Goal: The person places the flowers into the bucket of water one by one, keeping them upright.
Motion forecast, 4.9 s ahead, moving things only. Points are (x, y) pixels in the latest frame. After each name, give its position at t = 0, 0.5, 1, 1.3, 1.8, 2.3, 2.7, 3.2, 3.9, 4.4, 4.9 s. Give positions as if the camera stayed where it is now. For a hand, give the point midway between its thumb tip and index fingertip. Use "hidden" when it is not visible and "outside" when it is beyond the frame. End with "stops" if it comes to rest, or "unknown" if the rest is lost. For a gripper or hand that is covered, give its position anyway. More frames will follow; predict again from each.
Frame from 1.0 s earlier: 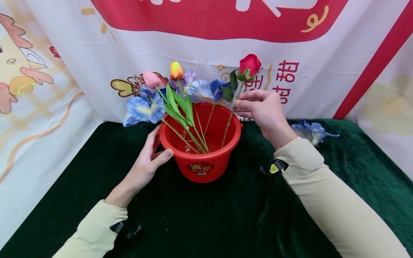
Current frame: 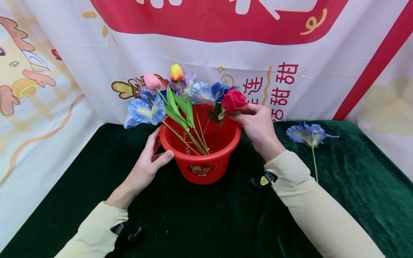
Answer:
red rose: (232, 106) (243, 111) (244, 116) stops
blue iris flower: (311, 139) (311, 139) (311, 139) (311, 139) (311, 139) (311, 139) (311, 139) (311, 139) (314, 138) (310, 131) (306, 121)
right hand: (229, 110) (243, 109) (260, 110) (271, 117) (291, 124) (312, 127) (321, 142) (314, 151) (305, 148) (303, 141) (295, 131)

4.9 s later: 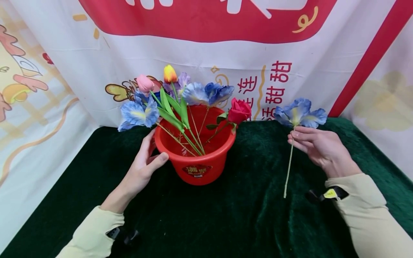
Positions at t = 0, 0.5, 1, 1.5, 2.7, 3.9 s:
blue iris flower: (297, 120) (290, 116) (284, 92) (282, 80) (248, 102) (242, 117)
right hand: (290, 129) (282, 124) (272, 100) (263, 91) (232, 114) (269, 120)

